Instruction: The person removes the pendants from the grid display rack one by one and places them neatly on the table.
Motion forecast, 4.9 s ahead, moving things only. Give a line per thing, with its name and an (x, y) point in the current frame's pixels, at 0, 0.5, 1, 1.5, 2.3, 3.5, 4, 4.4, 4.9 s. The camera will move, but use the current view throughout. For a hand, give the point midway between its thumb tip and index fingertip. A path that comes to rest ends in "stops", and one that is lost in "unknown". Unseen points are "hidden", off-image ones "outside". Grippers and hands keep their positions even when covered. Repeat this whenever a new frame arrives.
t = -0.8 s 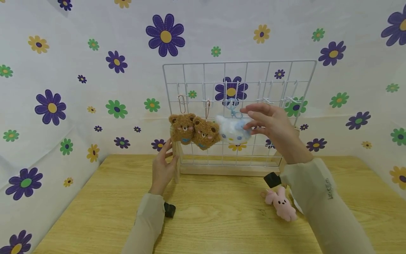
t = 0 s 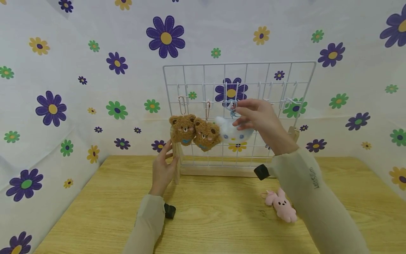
white cat plush pendant with blue bow: (233, 131) (232, 133) (230, 135) (230, 135) (232, 142) (241, 160) (244, 166) (247, 171) (251, 178)
right hand: (236, 107) (235, 107) (235, 108) (238, 109) (239, 113) (248, 135) (251, 142) (253, 147) (257, 155)

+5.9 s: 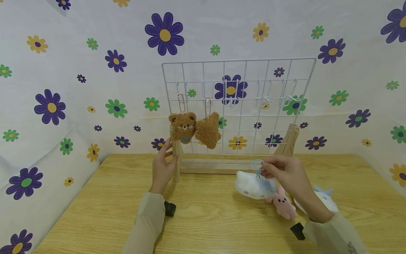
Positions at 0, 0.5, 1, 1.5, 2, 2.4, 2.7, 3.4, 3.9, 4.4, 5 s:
white cat plush pendant with blue bow: (255, 186) (256, 191) (257, 202) (257, 205) (255, 202) (253, 197) (251, 195) (252, 202) stops
right hand: (261, 163) (262, 168) (263, 179) (263, 181) (258, 173) (255, 171) (253, 173) (249, 187) (251, 180) (255, 160) (249, 143)

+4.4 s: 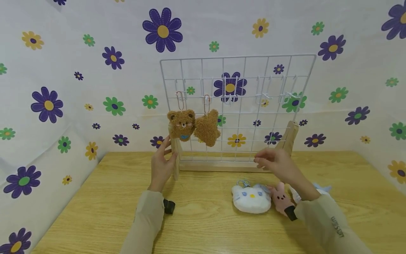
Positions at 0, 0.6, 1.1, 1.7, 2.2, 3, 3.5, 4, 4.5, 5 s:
brown bear plush pendant: (207, 128) (207, 128) (207, 128) (207, 128) (207, 128) (207, 128) (207, 128) (207, 131) (206, 136) (207, 139)
right hand: (254, 158) (248, 140) (241, 130) (234, 123) (230, 119) (220, 111) (216, 107) (211, 105) (207, 108) (206, 110)

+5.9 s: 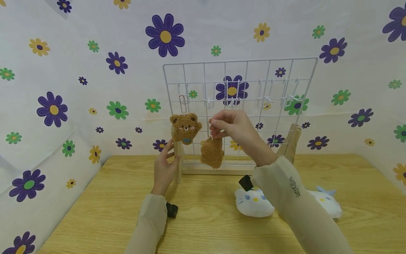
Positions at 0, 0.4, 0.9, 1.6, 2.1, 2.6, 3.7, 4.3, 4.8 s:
brown bear plush pendant: (212, 152) (213, 155) (216, 160) (217, 164) (220, 167) (221, 169) (225, 181) (226, 188) (226, 195)
right hand: (212, 123) (214, 125) (217, 129) (219, 133) (220, 136) (220, 139) (221, 148) (221, 154) (218, 161)

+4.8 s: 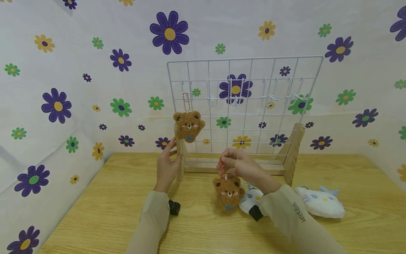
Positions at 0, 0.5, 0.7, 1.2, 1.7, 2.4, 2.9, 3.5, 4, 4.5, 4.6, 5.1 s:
right hand: (221, 160) (220, 163) (219, 166) (218, 167) (220, 169) (223, 159) (224, 147) (221, 133) (217, 125) (213, 118) (212, 118) (205, 113)

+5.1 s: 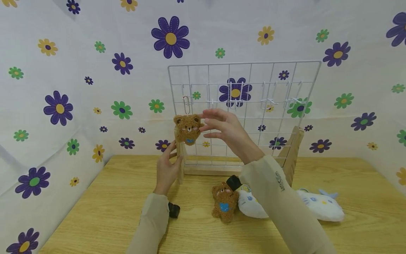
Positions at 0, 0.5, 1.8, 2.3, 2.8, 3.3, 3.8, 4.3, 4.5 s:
brown bear plush pendant: (188, 129) (188, 129) (187, 131) (188, 135) (187, 135) (192, 144) (194, 152) (200, 158) (203, 161)
right hand: (205, 116) (203, 113) (192, 110) (190, 109) (188, 109) (186, 114) (190, 125) (197, 133) (197, 135)

